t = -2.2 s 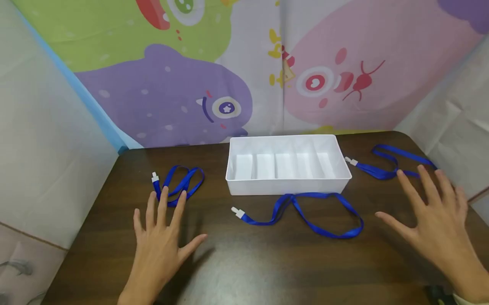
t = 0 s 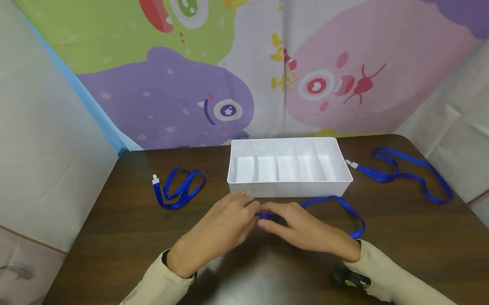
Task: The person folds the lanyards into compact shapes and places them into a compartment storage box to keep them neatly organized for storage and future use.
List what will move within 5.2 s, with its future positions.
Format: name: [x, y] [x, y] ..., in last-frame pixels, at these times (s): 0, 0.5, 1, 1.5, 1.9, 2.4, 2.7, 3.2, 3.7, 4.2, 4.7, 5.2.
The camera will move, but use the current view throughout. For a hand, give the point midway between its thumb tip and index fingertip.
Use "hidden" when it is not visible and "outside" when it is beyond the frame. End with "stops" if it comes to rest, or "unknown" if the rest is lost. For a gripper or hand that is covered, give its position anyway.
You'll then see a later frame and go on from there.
blue lanyard with white clip: [307, 204] [298, 206] [288, 208] [285, 208] [290, 196] [289, 182] [291, 175] [296, 170] [301, 169] [306, 168] [311, 162] [309, 159]
left hand: [254, 212] [248, 208] [243, 204] [240, 207] [226, 198] [213, 188] [210, 184] [207, 180] [207, 182] [206, 181] [202, 178] [200, 178]
right hand: [255, 217] [272, 209] [286, 213] [289, 212] [297, 198] [314, 182] [328, 173] [350, 166] [384, 162] [405, 155] [422, 141] [418, 135]

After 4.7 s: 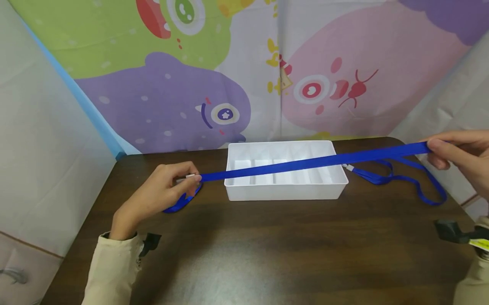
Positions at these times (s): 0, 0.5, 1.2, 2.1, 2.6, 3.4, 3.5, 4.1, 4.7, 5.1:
blue lanyard with white clip: [306, 164] [304, 162] [298, 167] [283, 193] [286, 205] [284, 214] [282, 206] [282, 178] [268, 198] [259, 186]
left hand: [199, 181] [198, 181] [191, 180] [173, 219] [194, 207] [211, 197] [206, 192] [196, 179] [179, 171] [165, 168]
right hand: [413, 144] [409, 138] [394, 142] [380, 149] [378, 151] [366, 161] [369, 156] [374, 155] [363, 161] [370, 183]

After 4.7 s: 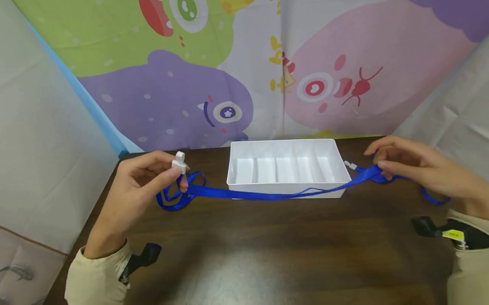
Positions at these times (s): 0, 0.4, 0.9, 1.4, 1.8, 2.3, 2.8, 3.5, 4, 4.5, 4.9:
blue lanyard with white clip: [271, 197] [262, 185] [265, 182] [268, 189] [272, 206] [274, 219] [270, 231] [267, 233] [267, 241] [269, 253] [268, 253]
left hand: [182, 169] [168, 166] [186, 175] [202, 180] [213, 187] [224, 197] [234, 206] [247, 215] [259, 216] [270, 228] [271, 229]
right hand: [367, 160] [374, 182] [357, 171] [354, 168] [352, 173] [339, 180] [328, 194] [307, 204] [291, 204] [287, 219] [283, 220]

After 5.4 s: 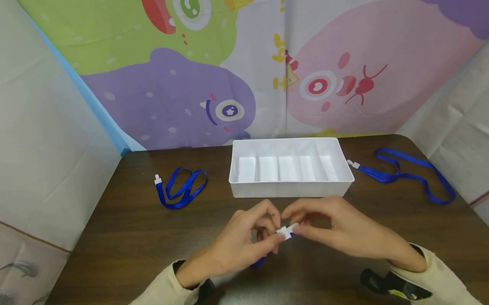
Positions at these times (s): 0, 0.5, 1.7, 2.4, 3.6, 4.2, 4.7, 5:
blue lanyard with white clip: [274, 247] [281, 233] [291, 201] [280, 189] [286, 182] [285, 189] [281, 197] [283, 205]
left hand: [277, 230] [273, 225] [234, 198] [221, 173] [231, 187] [231, 187] [221, 203] [228, 205]
right hand: [284, 221] [301, 211] [343, 187] [336, 189] [337, 178] [334, 183] [332, 188] [329, 188]

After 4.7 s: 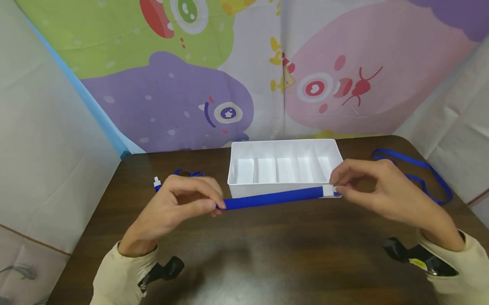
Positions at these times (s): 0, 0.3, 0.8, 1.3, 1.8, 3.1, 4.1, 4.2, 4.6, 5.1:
blue lanyard with white clip: [278, 197] [279, 206] [280, 213] [278, 216] [277, 218] [272, 239] [276, 217] [278, 212] [283, 208] [282, 208]
left hand: [218, 204] [225, 206] [241, 206] [249, 208] [255, 212] [270, 220] [273, 214] [272, 213] [266, 208] [260, 209]
right hand: [329, 188] [325, 189] [319, 201] [312, 204] [298, 205] [277, 225] [289, 203] [293, 200] [300, 193] [300, 194]

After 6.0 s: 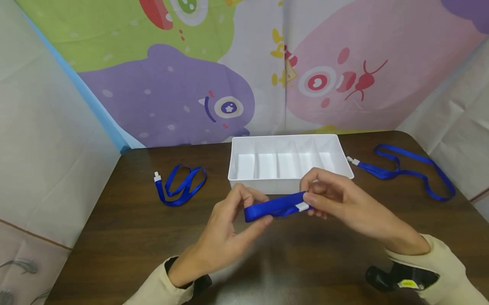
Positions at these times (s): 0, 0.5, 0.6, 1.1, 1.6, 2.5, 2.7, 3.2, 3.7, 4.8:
blue lanyard with white clip: [277, 206] [278, 205] [280, 206] [282, 206] [279, 215] [284, 210] [286, 207] [289, 210] [292, 219] [295, 223]
left hand: [257, 212] [258, 212] [259, 212] [261, 217] [278, 216] [277, 217] [275, 220] [279, 224] [284, 234] [285, 237]

